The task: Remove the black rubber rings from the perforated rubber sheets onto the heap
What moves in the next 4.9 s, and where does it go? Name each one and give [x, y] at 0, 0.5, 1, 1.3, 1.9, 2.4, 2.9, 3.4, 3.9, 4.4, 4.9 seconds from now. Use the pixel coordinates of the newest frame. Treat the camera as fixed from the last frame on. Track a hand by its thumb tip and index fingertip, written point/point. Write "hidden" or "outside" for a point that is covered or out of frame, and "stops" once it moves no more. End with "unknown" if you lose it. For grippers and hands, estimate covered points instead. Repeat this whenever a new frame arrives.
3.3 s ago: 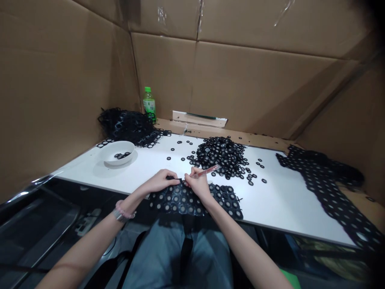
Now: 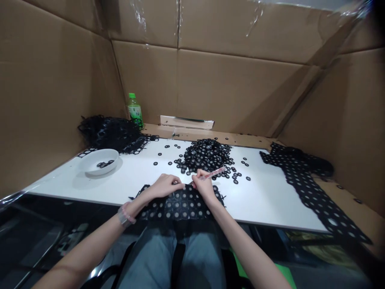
pink tweezers: [211, 174] [206, 174] [214, 175] [216, 177] [211, 177] [219, 175] [224, 179] [221, 177] [215, 178] [228, 179] [223, 177]
left hand: [183, 185]/[180, 190] [185, 187]/[182, 191] [184, 186]/[184, 190] [192, 187]/[187, 190] [193, 187]/[190, 191] [185, 195]/[184, 189] [199, 190]/[193, 187] [198, 187]/[196, 192] [196, 187]/[195, 192] [204, 186]/[198, 192] [204, 186]/[198, 192]
right hand: [193, 177]/[199, 179] [191, 181]/[196, 184] [197, 177]/[202, 180] [199, 181]/[204, 183] [196, 183]/[202, 186] [202, 173]/[208, 181] [206, 173]/[212, 180] [204, 182]/[209, 184] [202, 183]/[207, 187] [211, 177]/[217, 183] [208, 182]/[213, 186]

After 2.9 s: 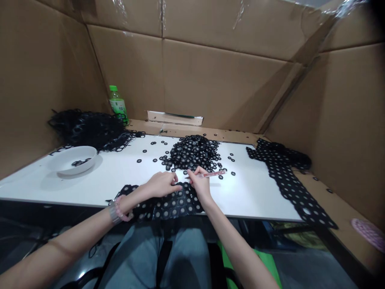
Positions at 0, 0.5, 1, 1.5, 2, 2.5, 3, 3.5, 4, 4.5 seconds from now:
black perforated rubber sheet: [161, 203] [159, 202] [158, 202] [158, 202] [157, 202] [159, 202] [161, 203] [185, 205] [224, 208] [221, 206]
pink tweezers: [208, 175] [205, 173] [199, 174] [212, 175] [207, 173] [222, 180] [237, 190] [324, 230] [298, 197] [201, 176]
left hand: [182, 186]/[178, 184] [182, 184]/[180, 189] [180, 184]/[179, 189] [188, 183]/[183, 189] [188, 183]/[183, 189] [188, 184]/[189, 183] [201, 187]/[194, 188] [231, 185]/[226, 187] [193, 180]/[186, 183] [176, 186]/[170, 191]
right hand: [190, 170]/[196, 176] [188, 179]/[193, 181] [186, 180]/[191, 183] [195, 174]/[201, 179] [192, 179]/[197, 183] [208, 170]/[211, 178] [223, 173]/[224, 185] [302, 191]/[299, 211] [263, 162]/[262, 175] [182, 178]/[189, 183]

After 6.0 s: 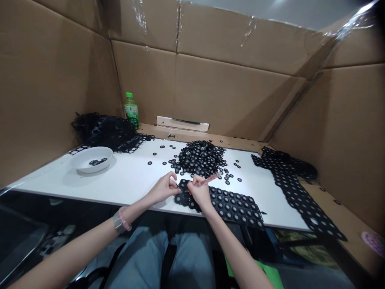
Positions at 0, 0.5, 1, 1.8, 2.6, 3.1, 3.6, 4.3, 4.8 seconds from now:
black perforated rubber sheet: [221, 202] [218, 202] [219, 201] [219, 201] [218, 201] [220, 200] [219, 200] [213, 198] [212, 199]
pink tweezers: [208, 180] [199, 181] [217, 184] [218, 185] [226, 185] [225, 187] [220, 187] [228, 188] [232, 189]
left hand: [180, 191]/[177, 183] [180, 190]/[170, 181] [190, 186]/[184, 189] [193, 194]/[194, 184] [190, 193]/[191, 180] [200, 195]/[197, 178] [198, 196]/[194, 178] [194, 163]/[189, 180] [202, 195]/[197, 188]
right hand: [190, 184]/[196, 188] [185, 187]/[191, 191] [202, 177]/[209, 185] [201, 187]/[207, 191] [207, 183]/[213, 190] [207, 187]/[214, 193] [204, 190]/[210, 195] [211, 187]/[219, 193] [213, 187]/[220, 194]

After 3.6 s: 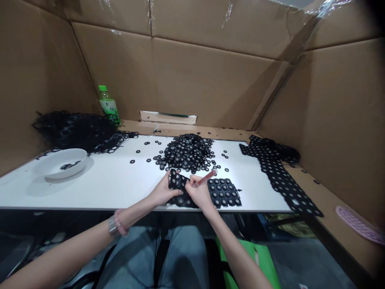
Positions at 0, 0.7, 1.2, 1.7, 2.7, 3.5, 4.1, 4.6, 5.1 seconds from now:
black perforated rubber sheet: [203, 193] [197, 191] [197, 193] [196, 194] [192, 195] [191, 197] [195, 197] [193, 197] [191, 196]
pink tweezers: [204, 179] [212, 180] [216, 180] [210, 179] [211, 180] [221, 183] [218, 183] [214, 189] [219, 180]
left hand: [182, 191]/[179, 173] [175, 157]/[171, 175] [186, 189]/[182, 183] unknown
right hand: [188, 184]/[194, 189] [195, 181]/[203, 186] [198, 180]/[205, 187] [195, 186]/[201, 189] [193, 184]/[201, 190] [200, 181]/[209, 188] [199, 186]/[207, 190] [196, 188]/[205, 194] [201, 177]/[209, 185]

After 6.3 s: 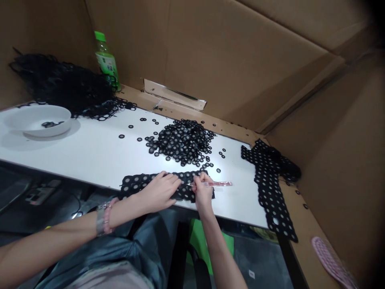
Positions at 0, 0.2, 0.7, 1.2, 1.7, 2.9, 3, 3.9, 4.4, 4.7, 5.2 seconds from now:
black perforated rubber sheet: [168, 186] [168, 186] [170, 185] [170, 185] [170, 185] [175, 183] [173, 183] [175, 183] stops
pink tweezers: [213, 184] [212, 184] [207, 181] [200, 183] [212, 181] [207, 182] [215, 181] [218, 183] [214, 184] [220, 184] [225, 187]
left hand: [174, 196]/[176, 189] [170, 192]/[174, 189] [175, 185]/[175, 190] [173, 184]/[175, 190] [176, 184]/[182, 187] [180, 184]/[181, 189] [178, 187]/[181, 190] [190, 184]/[189, 189] [190, 183]/[189, 188] [185, 187]/[188, 189] [191, 195]/[195, 188]
right hand: [195, 176]/[202, 185] [193, 177]/[200, 185] [188, 180]/[194, 185] [183, 182]/[190, 188] [194, 180]/[200, 185] [192, 182]/[198, 187] [197, 179]/[203, 185] [201, 182]/[207, 187] [199, 183]/[204, 188] [202, 181]/[208, 187] [207, 183]/[214, 189]

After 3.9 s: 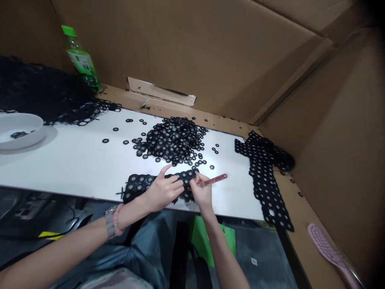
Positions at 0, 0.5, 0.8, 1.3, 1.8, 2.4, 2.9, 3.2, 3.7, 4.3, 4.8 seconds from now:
black perforated rubber sheet: [165, 186] [165, 186] [164, 186] [167, 187] [169, 185] [168, 185] [169, 186] [166, 196] [167, 197] [207, 197] [176, 201]
pink tweezers: [211, 181] [206, 182] [212, 182] [218, 185] [218, 184] [217, 183] [210, 185] [222, 187] [273, 243] outside [244, 232]
left hand: [180, 185]/[180, 191] [180, 185]/[180, 189] [176, 189]/[179, 191] [183, 197]/[187, 188] [185, 182]/[185, 188] [188, 183]/[186, 188] [185, 185]/[186, 189] [177, 220]/[181, 201] [192, 203]/[203, 199] [245, 181]/[238, 180] [160, 184]/[150, 179]
right hand: [193, 181]/[199, 187] [190, 183]/[196, 188] [194, 180]/[200, 187] [200, 182]/[206, 188] [200, 182]/[206, 188] [199, 182]/[204, 188] [196, 183]/[201, 190] [204, 177]/[209, 188] [257, 207]/[258, 226] outside [220, 192]/[220, 213]

